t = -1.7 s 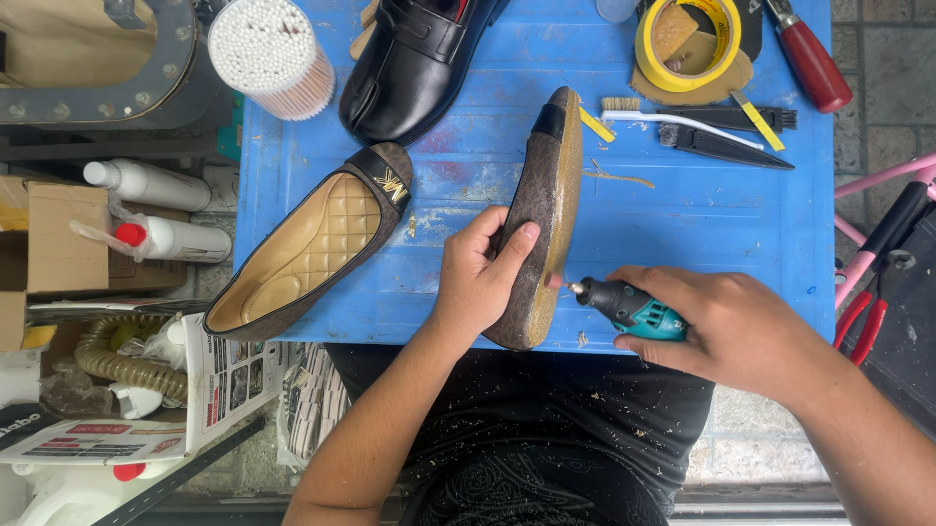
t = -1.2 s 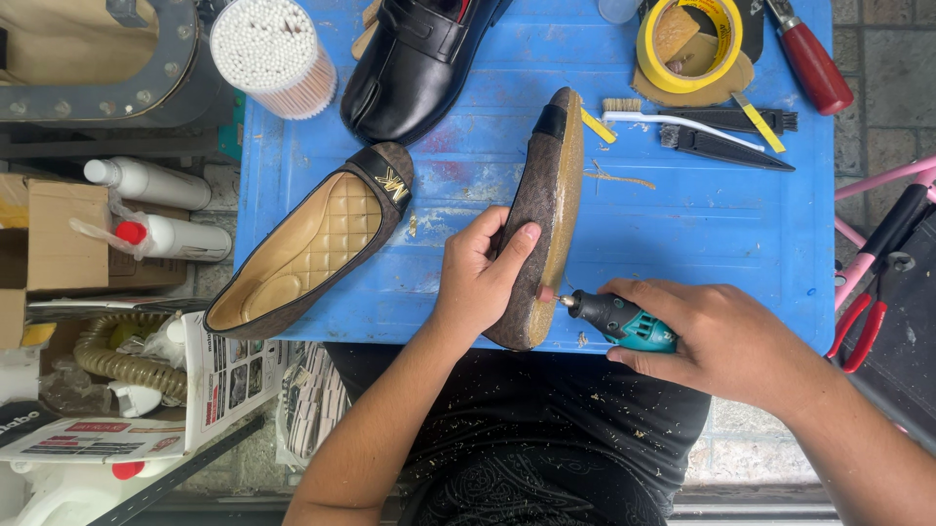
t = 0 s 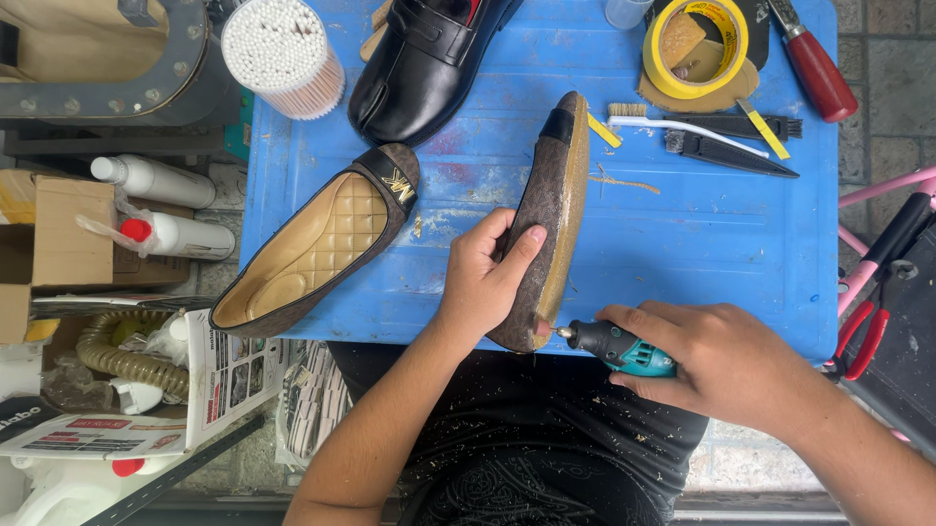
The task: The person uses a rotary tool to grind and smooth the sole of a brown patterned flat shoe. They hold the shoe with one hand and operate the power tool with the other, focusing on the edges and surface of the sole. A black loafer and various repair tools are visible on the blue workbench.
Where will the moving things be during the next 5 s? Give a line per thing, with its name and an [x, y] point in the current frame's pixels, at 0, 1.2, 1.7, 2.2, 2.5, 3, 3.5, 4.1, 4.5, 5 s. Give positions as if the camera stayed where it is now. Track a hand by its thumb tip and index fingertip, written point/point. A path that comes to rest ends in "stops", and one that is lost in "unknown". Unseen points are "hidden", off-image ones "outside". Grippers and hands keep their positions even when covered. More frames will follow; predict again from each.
brown patterned flat shoe: [548, 224] [547, 221] [548, 225] [549, 223] [549, 224] [550, 222] [551, 222] [550, 221] [549, 221] [520, 242]
teal and black rotary tool: [641, 355] [643, 346] [640, 359] [647, 339] [644, 350] [647, 346] [644, 347] [640, 362] [641, 366] [758, 348]
left hand: [544, 231]/[536, 243] [540, 231]/[538, 236] [543, 231]/[536, 244] [543, 234]/[539, 243] [544, 231]/[540, 240] [543, 232]/[537, 241] [542, 231]/[538, 240] [542, 230]/[538, 237] [544, 230]/[541, 234] [518, 280]/[506, 201]
right hand: [614, 386]/[596, 313] [611, 380]/[600, 305] [611, 391]/[597, 316] [615, 373]/[607, 294] [612, 386]/[598, 309] [620, 378]/[602, 303] [616, 379]/[600, 304] [611, 396]/[594, 319] [617, 398]/[593, 321] [751, 342]/[700, 296]

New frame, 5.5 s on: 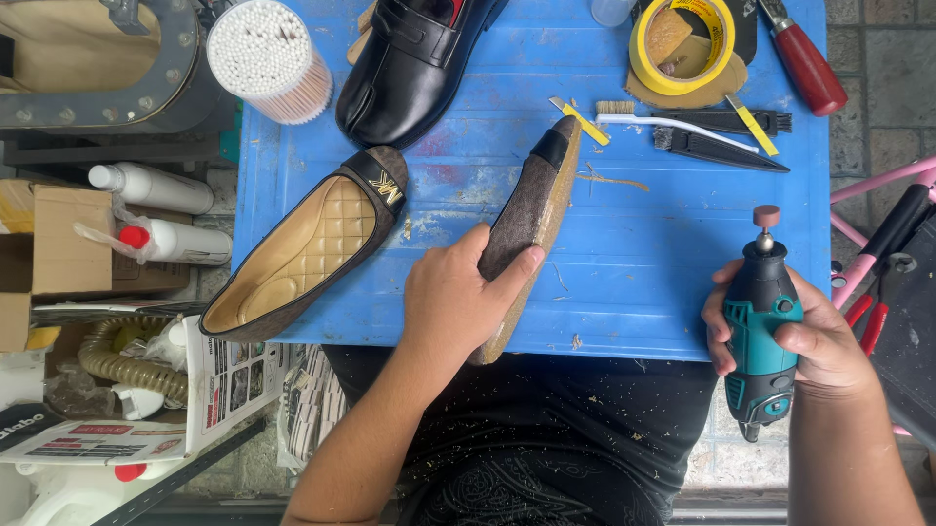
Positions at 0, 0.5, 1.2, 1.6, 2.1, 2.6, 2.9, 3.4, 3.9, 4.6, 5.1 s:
brown patterned flat shoe: [526, 237] [536, 221] [519, 236] [529, 194] [524, 192] [495, 197] [443, 346] [491, 413] [494, 403] [457, 503] [525, 185]
teal and black rotary tool: [760, 333] [771, 327] [763, 325] [705, 317] [653, 302] [687, 294] [706, 339] [679, 404] [628, 413] [721, 385] [688, 295]
left hand: [540, 261]/[490, 269] [507, 282]/[522, 241] [478, 311]/[448, 294] [492, 234]/[487, 246] [495, 223]/[508, 229] [460, 226]/[468, 209] [378, 392]/[422, 291] [485, 420]/[493, 370] [491, 403]/[517, 380] outside [501, 292]/[474, 285]
right hand: [789, 337]/[721, 281] [815, 327]/[744, 274] [785, 315]/[724, 263] [676, 359]/[664, 279] [609, 346]/[607, 259] [642, 331]/[636, 251] [672, 376]/[648, 287] [642, 445]/[612, 357] [598, 452]/[578, 383] [686, 423]/[664, 339] [652, 335]/[645, 250]

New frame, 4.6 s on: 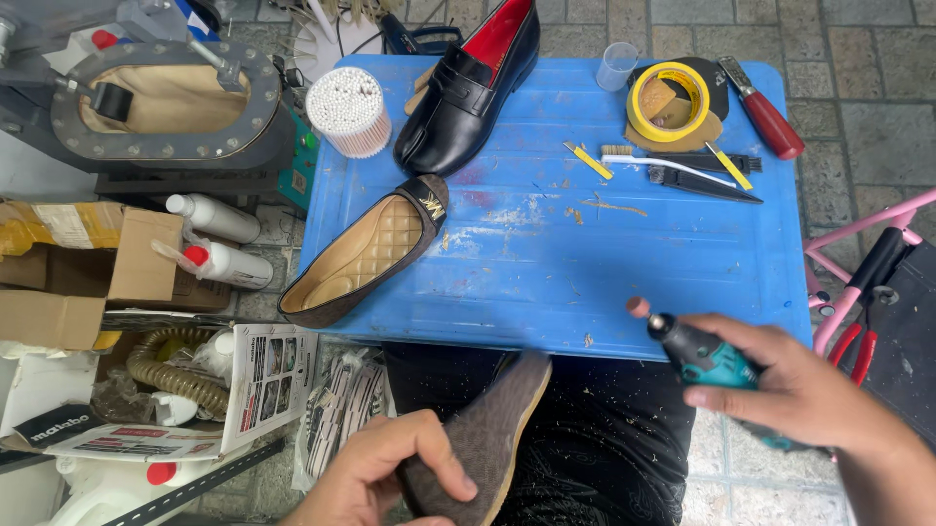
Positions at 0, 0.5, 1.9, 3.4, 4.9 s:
brown patterned flat shoe: [483, 446] [546, 194] [546, 180] stops
teal and black rotary tool: [717, 368] [684, 283] [646, 259] [644, 258] [642, 277]
left hand: [451, 520]/[451, 494] [522, 285]/[499, 278] [527, 221]/[522, 209] [522, 215]/[519, 206] [520, 213]/[519, 201]
right hand: [686, 402]/[666, 331] [654, 319]/[647, 247] [614, 294]/[607, 223] [616, 293]/[605, 219] [610, 309]/[598, 241]

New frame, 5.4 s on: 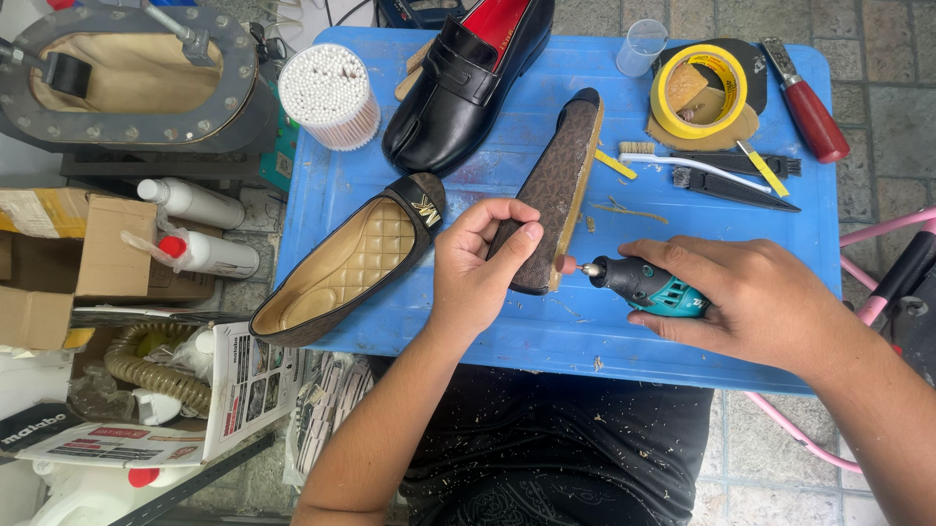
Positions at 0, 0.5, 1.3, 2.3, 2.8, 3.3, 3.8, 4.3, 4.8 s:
brown patterned flat shoe: [556, 196] [555, 193] [554, 192] [555, 190] [538, 181] [537, 317] [489, 423] [502, 396] [502, 401]
teal and black rotary tool: [667, 292] [662, 289] [658, 304] [661, 302] [712, 287] [726, 345] [689, 406] [628, 403] [621, 398]
left hand: [536, 230]/[536, 218] [534, 226]/[535, 214] [529, 233]/[532, 221] [530, 228]/[533, 216] [539, 207]/[542, 161] [506, 305]/[537, 244] [499, 397]/[504, 369] [490, 350]/[498, 339] [497, 357]/[505, 345]
right hand: [631, 332]/[620, 248] [630, 325]/[622, 251] [624, 340]/[611, 263] [625, 337]/[610, 260] [672, 326]/[672, 238] [681, 393]/[670, 295] [659, 455]/[624, 364] [593, 442]/[576, 370] [596, 438]/[572, 363]

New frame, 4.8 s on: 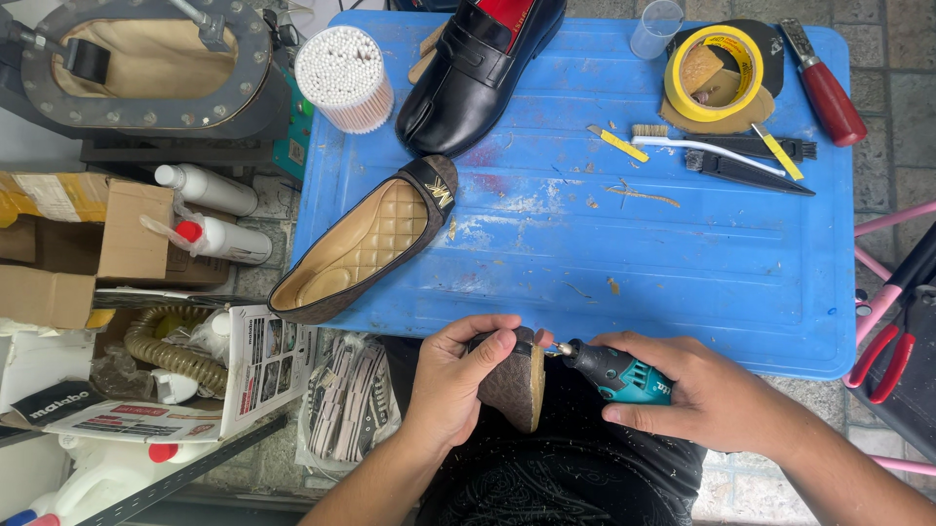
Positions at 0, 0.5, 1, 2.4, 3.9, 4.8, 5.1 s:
brown patterned flat shoe: [513, 381] [514, 381] [514, 379] [527, 356] [516, 359] stops
teal and black rotary tool: [635, 380] [639, 383] [637, 376] [670, 335] [644, 331] [678, 325] [654, 324]
left hand: [509, 338]/[517, 326] [509, 335]/[516, 322] [507, 336]/[517, 322] [519, 298]/[519, 267] [513, 322]/[510, 280] [520, 321]/[509, 278] [518, 315]/[510, 277]
right hand: [609, 420]/[584, 346] [607, 423]/[590, 345] [607, 417]/[589, 343] [642, 377]/[624, 295] [613, 369]/[598, 292] [657, 365]/[630, 283] [631, 363]/[606, 282]

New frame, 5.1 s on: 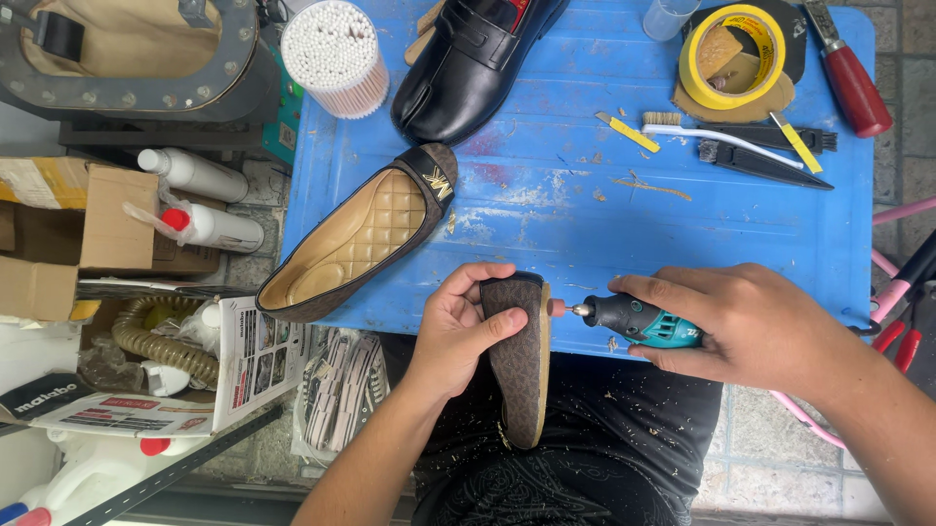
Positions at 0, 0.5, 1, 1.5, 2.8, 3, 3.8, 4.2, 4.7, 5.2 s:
teal and black rotary tool: [663, 326] [652, 324] [648, 336] [643, 332] [664, 335] [652, 345] [645, 352] stops
right hand: [637, 364]/[613, 281] [623, 359]/[599, 281] [624, 369]/[594, 294] [621, 360]/[596, 290] [622, 378]/[605, 294] [617, 383]/[604, 306] [611, 393]/[590, 312] [617, 392]/[595, 310] [610, 394]/[595, 318] [613, 394]/[588, 320]

